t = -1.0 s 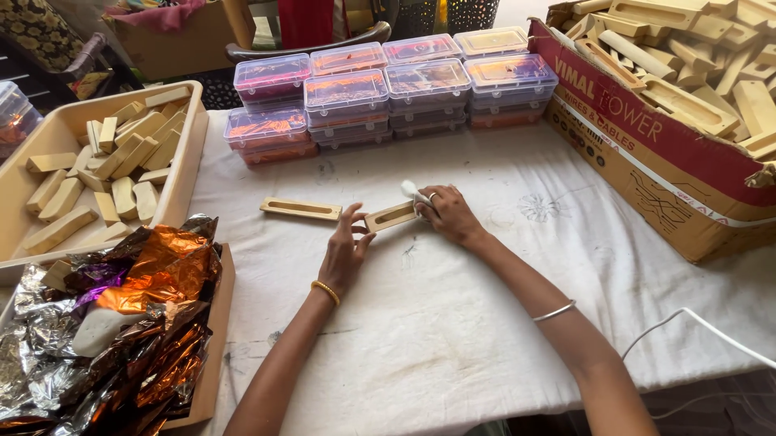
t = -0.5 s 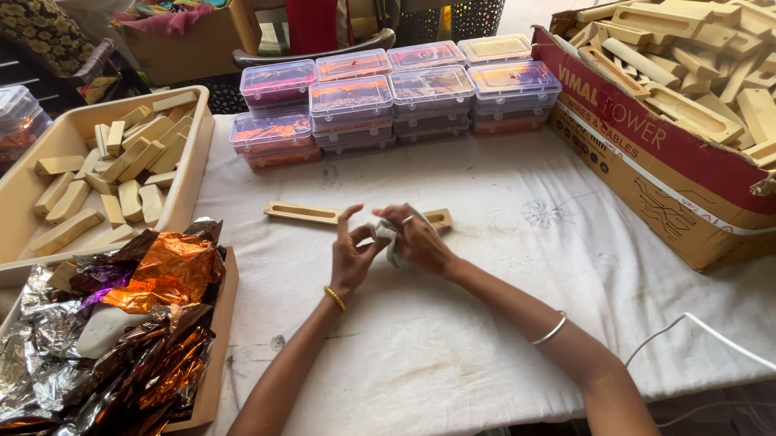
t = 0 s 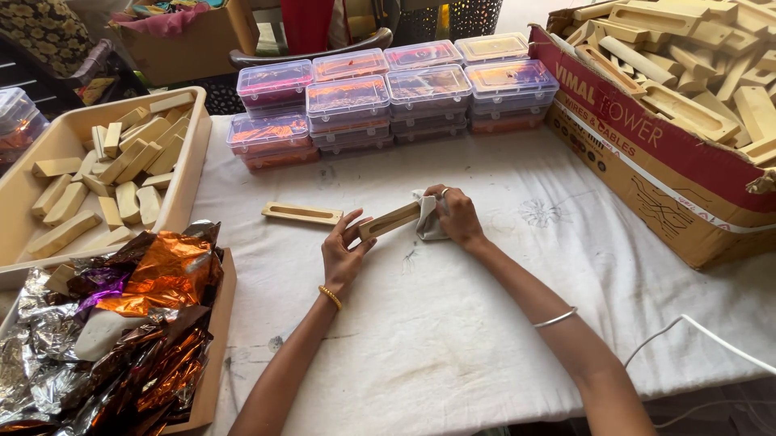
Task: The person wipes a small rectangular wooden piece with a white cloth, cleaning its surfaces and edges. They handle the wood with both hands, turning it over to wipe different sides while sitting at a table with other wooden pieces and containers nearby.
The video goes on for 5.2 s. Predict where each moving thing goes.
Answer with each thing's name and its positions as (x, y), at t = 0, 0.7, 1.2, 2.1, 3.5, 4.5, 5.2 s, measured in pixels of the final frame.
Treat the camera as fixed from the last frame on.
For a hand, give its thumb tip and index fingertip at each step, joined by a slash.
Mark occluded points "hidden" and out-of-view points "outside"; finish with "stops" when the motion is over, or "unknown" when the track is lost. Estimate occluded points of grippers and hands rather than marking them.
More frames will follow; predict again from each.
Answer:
grooved rectangular wooden piece: (395, 218) (396, 225) (392, 224) (393, 222) (407, 221) (404, 231) (403, 225)
small white cloth: (427, 214) (390, 223) (405, 218) (417, 212) (377, 236) (414, 215) (427, 202)
left hand: (375, 240)/(359, 209) (377, 240)/(374, 223) (376, 237)/(366, 224) (372, 237)/(368, 222) (382, 244)/(371, 220) (385, 252)/(382, 233) (376, 242)/(376, 228)
right hand: (435, 201)/(426, 195) (387, 223)/(384, 211) (413, 218)/(407, 203) (428, 209)/(421, 202) (387, 240)/(380, 223) (418, 216)/(424, 207) (432, 205)/(440, 196)

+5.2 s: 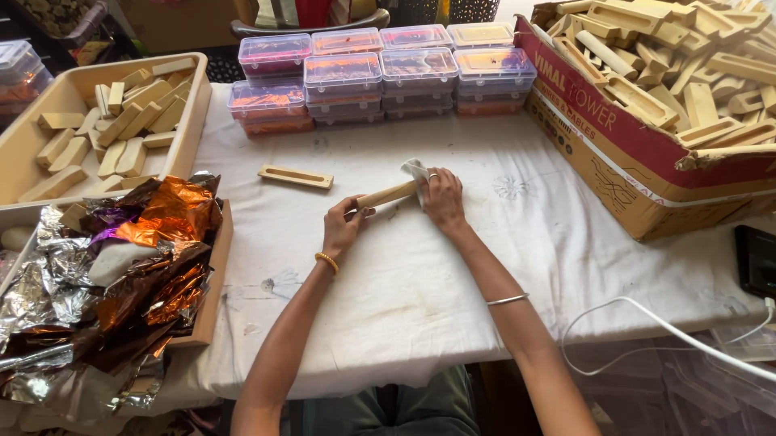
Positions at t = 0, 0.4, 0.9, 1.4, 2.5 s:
small white cloth: (416, 174) (364, 205) (401, 185) (396, 189) (371, 202)
right hand: (420, 177)/(429, 170) (379, 208)/(367, 189) (408, 188)/(412, 173) (401, 187)/(407, 173) (377, 209)/(374, 185)

